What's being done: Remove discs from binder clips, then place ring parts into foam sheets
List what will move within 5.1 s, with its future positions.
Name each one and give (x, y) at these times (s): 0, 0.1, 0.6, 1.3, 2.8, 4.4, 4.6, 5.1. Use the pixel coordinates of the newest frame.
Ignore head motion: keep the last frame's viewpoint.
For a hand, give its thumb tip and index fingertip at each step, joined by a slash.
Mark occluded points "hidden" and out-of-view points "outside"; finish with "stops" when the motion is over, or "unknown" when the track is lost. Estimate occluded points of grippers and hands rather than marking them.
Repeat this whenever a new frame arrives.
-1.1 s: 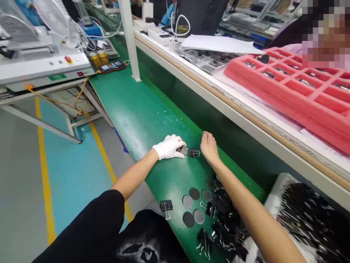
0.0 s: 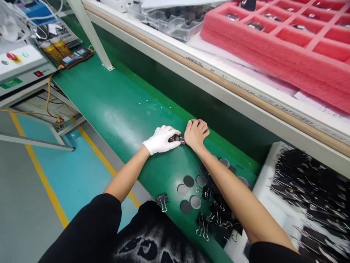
black binder clip: (162, 199) (162, 199) (162, 199) (162, 199) outside outside outside hidden
handful of black binder clips: hidden hidden hidden hidden (244, 232) (248, 223) (256, 228) (247, 230)
left hand: (178, 143)/(179, 135) (177, 140)/(179, 135) (178, 132)/(175, 134) (177, 143)/(178, 131) outside (230, 224)/(244, 218) (239, 225)/(251, 220) (237, 218)/(246, 214)
right hand: (190, 122)/(191, 121) (190, 122)/(191, 121) (192, 122)/(190, 123) (178, 164)/(182, 152) outside outside outside outside

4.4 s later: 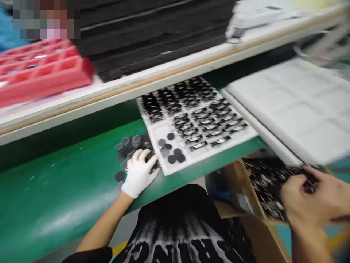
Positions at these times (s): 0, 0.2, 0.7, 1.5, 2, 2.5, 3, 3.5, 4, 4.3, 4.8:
black binder clip: (310, 181) (308, 199) hidden hidden hidden hidden hidden hidden hidden hidden hidden
handful of black binder clips: (151, 159) (155, 157) (150, 164) (306, 179) hidden hidden hidden hidden hidden hidden hidden
handful of black binder clips: hidden hidden hidden hidden hidden (154, 159) (143, 157) (141, 161) (243, 193) (315, 222) (335, 184)
handful of black binder clips: hidden hidden hidden hidden hidden (136, 172) (130, 166) (116, 168) (153, 169) (176, 170) (324, 183)
left hand: (158, 167)/(158, 156) (160, 163)/(161, 153) (152, 162)/(152, 155) (300, 182)/(301, 173) (279, 196)/(288, 193) (174, 173)/(172, 166) (131, 162)/(129, 167) (120, 159)/(120, 165) (152, 162)/(151, 165) (166, 157)/(165, 152) (314, 185)/(312, 184)
right hand: (290, 176)/(296, 165) (307, 196)/(305, 189) (302, 180)/(304, 182) (256, 214)/(266, 210) (265, 204)/(282, 199) (190, 185)/(186, 169) (149, 163)/(142, 159) (143, 159)/(144, 161) (246, 186)/(243, 189) (328, 215)/(322, 219) (333, 176)/(328, 181)

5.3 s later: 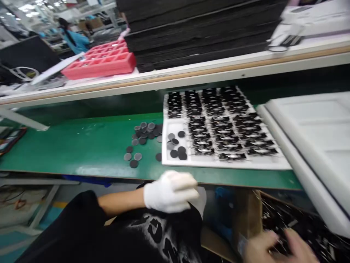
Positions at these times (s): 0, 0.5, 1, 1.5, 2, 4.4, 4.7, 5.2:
handful of dark discs: hidden hidden hidden hidden hidden (144, 128) (144, 128) (147, 140)
left hand: (188, 211)/(195, 197) (141, 155)/(133, 133) (143, 148)/(142, 132) (138, 142)/(139, 143) (136, 136)/(140, 132) (145, 188)/(147, 168) (141, 160)/(140, 138) (143, 141)/(152, 135)
right hand: (260, 233)/(293, 231) (137, 128)/(145, 120) (138, 133)/(142, 132) (140, 129)/(143, 135) (139, 136)/(138, 130) unknown

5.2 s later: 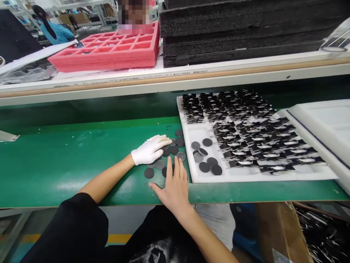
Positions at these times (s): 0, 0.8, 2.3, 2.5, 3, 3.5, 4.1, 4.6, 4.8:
handful of dark discs: (166, 150) (164, 173) (151, 154) (205, 229) hidden hidden hidden hidden hidden
few dark discs: hidden hidden (171, 183) (171, 183) (162, 169) (153, 164) (223, 260) outside hidden
left hand: (164, 152)/(172, 143) (165, 180)/(165, 169) (161, 154)/(156, 153) (214, 250)/(203, 233) (160, 167)/(160, 154) (155, 162)/(149, 151) (210, 254)/(194, 222) (184, 132)/(185, 129) (182, 139)/(184, 138)
right hand: (150, 180)/(170, 156) (166, 190)/(169, 189) (221, 245)/(205, 218) (209, 202)/(187, 196) unknown

